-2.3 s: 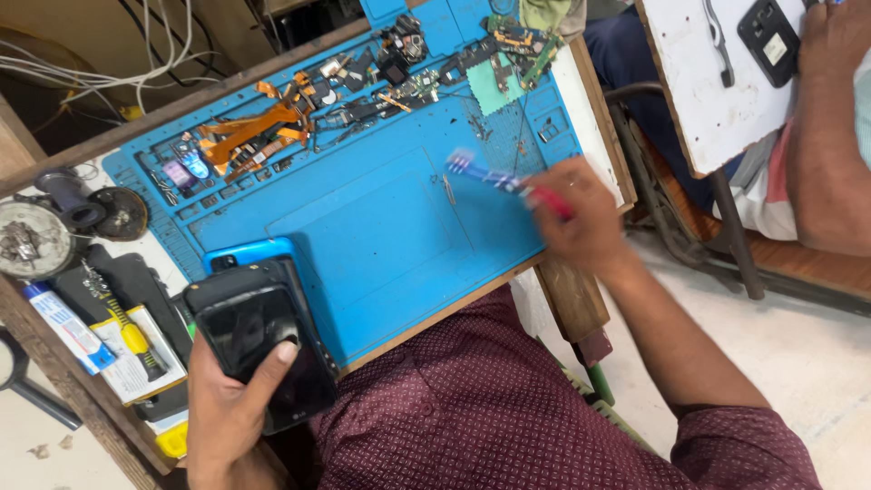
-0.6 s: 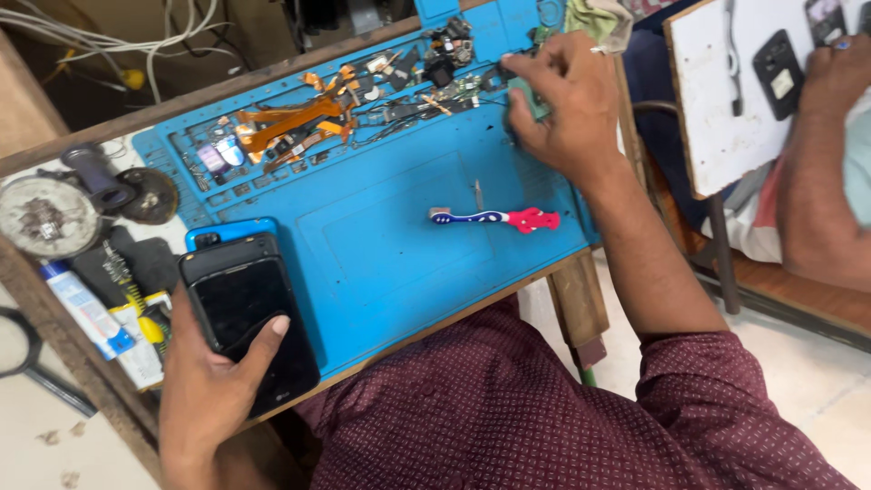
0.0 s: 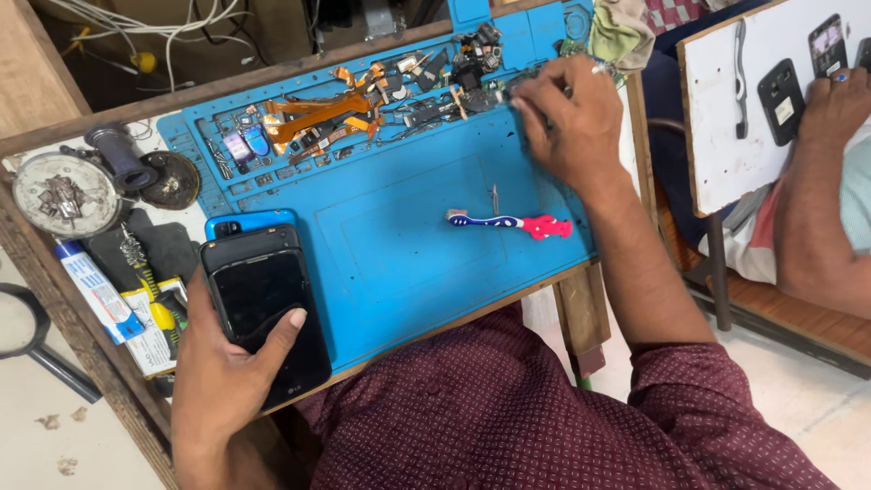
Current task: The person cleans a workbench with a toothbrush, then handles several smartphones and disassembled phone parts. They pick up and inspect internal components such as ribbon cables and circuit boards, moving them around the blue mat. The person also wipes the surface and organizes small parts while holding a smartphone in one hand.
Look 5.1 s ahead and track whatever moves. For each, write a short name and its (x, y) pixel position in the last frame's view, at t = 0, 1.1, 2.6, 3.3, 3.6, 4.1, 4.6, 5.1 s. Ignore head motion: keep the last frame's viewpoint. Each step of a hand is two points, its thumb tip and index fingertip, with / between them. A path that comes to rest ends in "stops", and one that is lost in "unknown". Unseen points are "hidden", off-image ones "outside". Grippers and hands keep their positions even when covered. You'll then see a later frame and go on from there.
small mint green cloth: hidden (588, 70) (586, 88) hidden hidden hidden (576, 85) (576, 85)
small dark circuit board: (504, 90) (539, 72) (544, 73) (557, 71) (560, 72) (552, 72) (544, 73) (536, 73)
right hand: (515, 98)/(522, 93) (615, 65)/(615, 57) (569, 88)/(577, 81) (583, 75)/(583, 42) (586, 85)/(590, 75) (529, 93)/(524, 84) (479, 112)/(461, 107) (521, 106)/(523, 101)

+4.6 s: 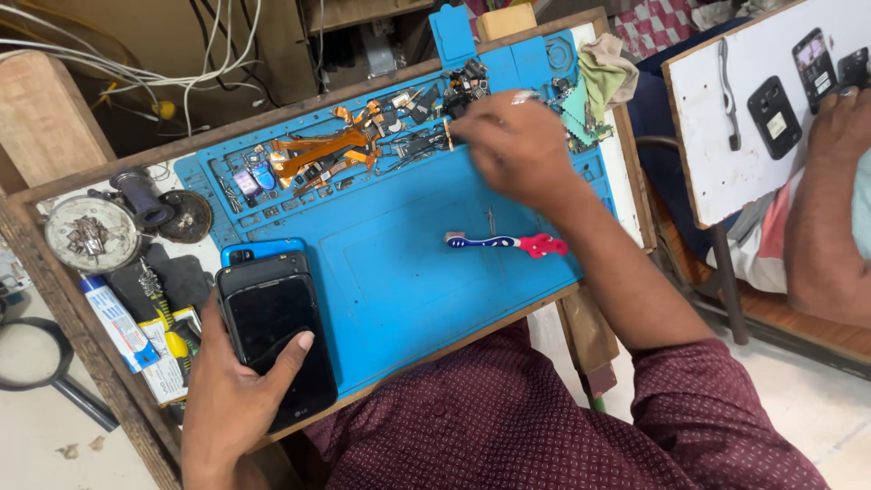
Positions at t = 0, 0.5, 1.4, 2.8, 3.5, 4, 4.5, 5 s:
pink and blue toothbrush: (505, 242) (505, 242) (505, 242) (498, 229) (463, 183) (331, 210) (342, 216) (298, 244)
stack of black and blue smartphones: (276, 340) (276, 340) (278, 338) (274, 339) (230, 350) (197, 375) (181, 402) (254, 352)
small dark circuit board: (534, 97) (527, 97) hidden (547, 109) stops
left hand: (306, 336)/(234, 279) (306, 335)/(232, 279) (307, 336)/(237, 281) (307, 344)/(224, 286) (260, 357)/(211, 306) (226, 378)/(178, 336) (199, 415)/(167, 358) (254, 379)/(234, 315)
right hand: (474, 135)/(457, 131) (515, 127)/(516, 123) (507, 115)/(509, 109) (503, 235)/(486, 202) (457, 199)/(460, 187) (346, 193)/(338, 190) (356, 231)/(337, 206) (341, 272)/(304, 238)

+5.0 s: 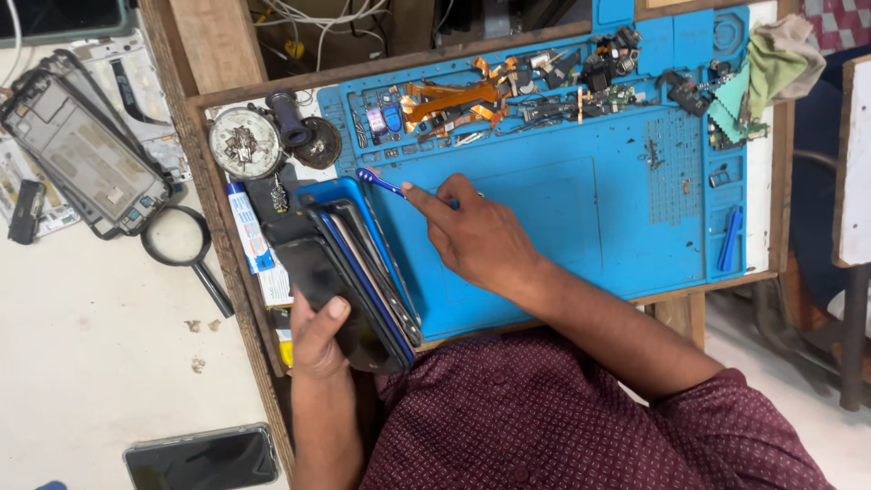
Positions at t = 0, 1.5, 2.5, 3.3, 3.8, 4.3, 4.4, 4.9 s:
pink and blue toothbrush: (399, 191) (720, 196) (653, 192) (720, 179) (660, 192) (721, 159) (743, 161) (746, 195)
right hand: (433, 227)/(406, 186) (719, 215)/(730, 181) (653, 226)/(653, 190) (714, 218)/(727, 180) (667, 233)/(666, 194) (713, 200)/(726, 160) (738, 203)/(754, 161) (744, 234)/(755, 198)

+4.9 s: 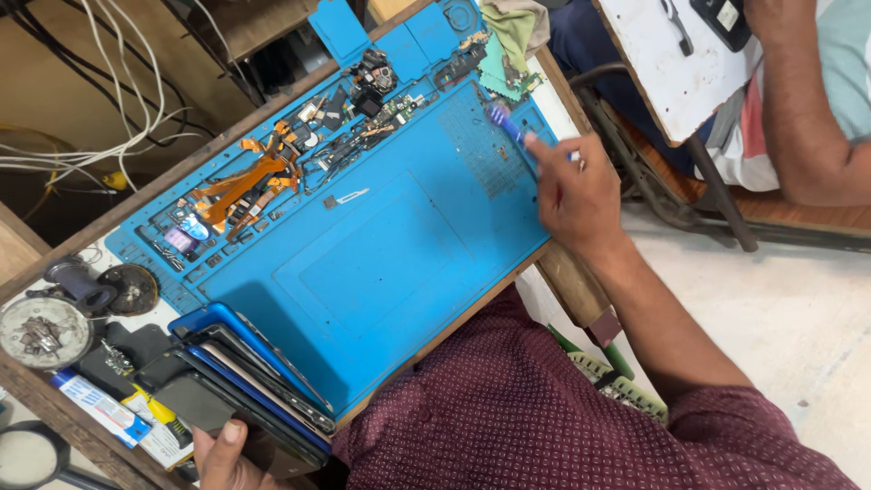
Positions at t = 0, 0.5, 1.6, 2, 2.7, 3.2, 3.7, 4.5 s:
pink and blue toothbrush: (525, 137) (533, 135) (581, 247) (579, 224) (549, 179) (541, 190) (539, 171) (539, 194)
stack of black and blue smartphones: (242, 397) (240, 398) (221, 399) (221, 392) (218, 393) (211, 389) (222, 393) (231, 392)
left hand: (232, 423)/(221, 364) (234, 421)/(218, 366) (223, 426)/(210, 363) (212, 432)/(210, 367) (212, 428)/(210, 368) (209, 420)/(201, 367) (212, 422)/(207, 364) (225, 423)/(212, 363)
right hand: (550, 166)/(531, 137) (556, 161)/(538, 135) (605, 255)/(593, 239) (601, 223)/(586, 212) (573, 176)/(567, 161) (561, 185)/(554, 171) (564, 162)/(562, 155) (565, 190)/(557, 173)

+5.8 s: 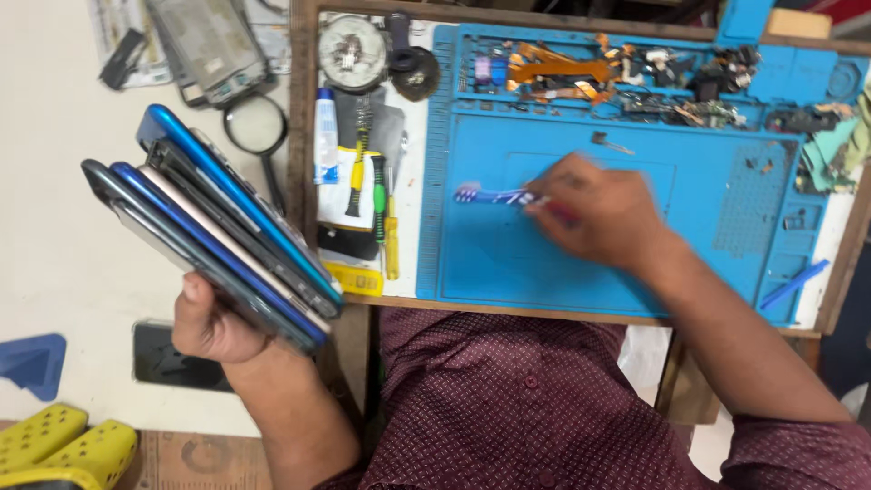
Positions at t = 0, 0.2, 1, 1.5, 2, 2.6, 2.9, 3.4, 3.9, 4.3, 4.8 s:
pink and blue toothbrush: (520, 199) (538, 161) (354, 232) (343, 246) stops
stack of black and blue smartphones: (211, 231) (132, 277) (200, 292) (391, 249) (538, 176) (558, 212) (558, 213) (551, 224) (530, 226) (537, 236) (537, 236)
white-bezel phone screen with gray metal back: (211, 48) (211, 48) (211, 48) (211, 48) outside (153, 55) (174, 92) (157, 128) (365, 112) (423, 138) (409, 146)
phone screen with orange ribbon cable: (180, 71) (180, 71) (180, 71) (180, 71) (184, 98) (188, 129) (183, 111) (17, 102) (396, 113) (538, 111) (559, 96)
long silver phone frame: hidden hidden hidden hidden hidden hidden (225, 61) (235, 28) stops
left hand: (181, 280)/(230, 206) (89, 332)/(142, 254) (179, 326)/(198, 273) (391, 278)/(319, 208) (338, 26)/outside (203, 62)/(152, 27) (179, 37)/(184, 43) (96, 106)/(209, 54) (418, 116)/(402, 73) (433, 119)/(469, 86) (359, 163)/(449, 85)
right hand: (530, 212)/(532, 196) (566, 166)/(575, 153) (445, 215)/(406, 216) (439, 276)/(410, 198) (548, 192)/(523, 162) (566, 238)/(550, 192) (561, 238)/(549, 190) (547, 254)/(544, 194) (544, 231)/(549, 163) (552, 139)/(550, 95) (605, 107)/(576, 89)

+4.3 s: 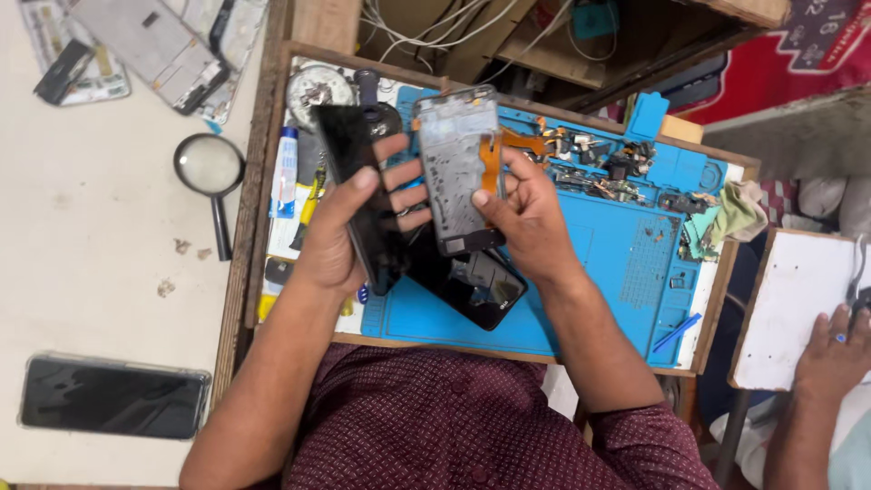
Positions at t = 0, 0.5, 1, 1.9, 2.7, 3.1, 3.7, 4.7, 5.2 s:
stack of black and blue smartphones: (465, 276) (465, 276) (465, 276) (465, 276) (465, 276) (465, 276) (465, 276) (465, 276) (531, 281)
white-bezel phone screen with gray metal back: (357, 191) (343, 194) (397, 178) (494, 207) (514, 211) (519, 208) (567, 244) (662, 282) hidden
phone screen with orange ribbon cable: (463, 170) (481, 158) (478, 167) (553, 149) (568, 160) (575, 157) (607, 157) (700, 274) (701, 276)
white phone frame: (75, 57) (75, 57) (75, 57) hidden (40, 92) (10, 85) (551, 171) (643, 325) (660, 307)
black speaker module: (64, 72) (64, 72) (64, 72) hidden (11, 109) outside (505, 178) (590, 257) (568, 238)
long silver phone frame: (152, 48) (152, 48) (152, 48) (183, 64) (175, 84) stops
left hand: (367, 173)/(402, 140) (291, 213)/(383, 137) (387, 183)/(373, 137) (162, 47)/(80, 20) (55, 140)/outside (52, 117)/outside (532, 200)/(527, 105) (599, 271)/(628, 240) (477, 293)/(541, 273)
right hand: (475, 192)/(475, 153) (520, 169)/(496, 149) (501, 189)/(490, 157) (536, 209)/(541, 169) (555, 211)/(555, 178) (562, 206)/(560, 183) (580, 209)/(583, 165) (677, 331)/(699, 295) (692, 311)/(728, 299)

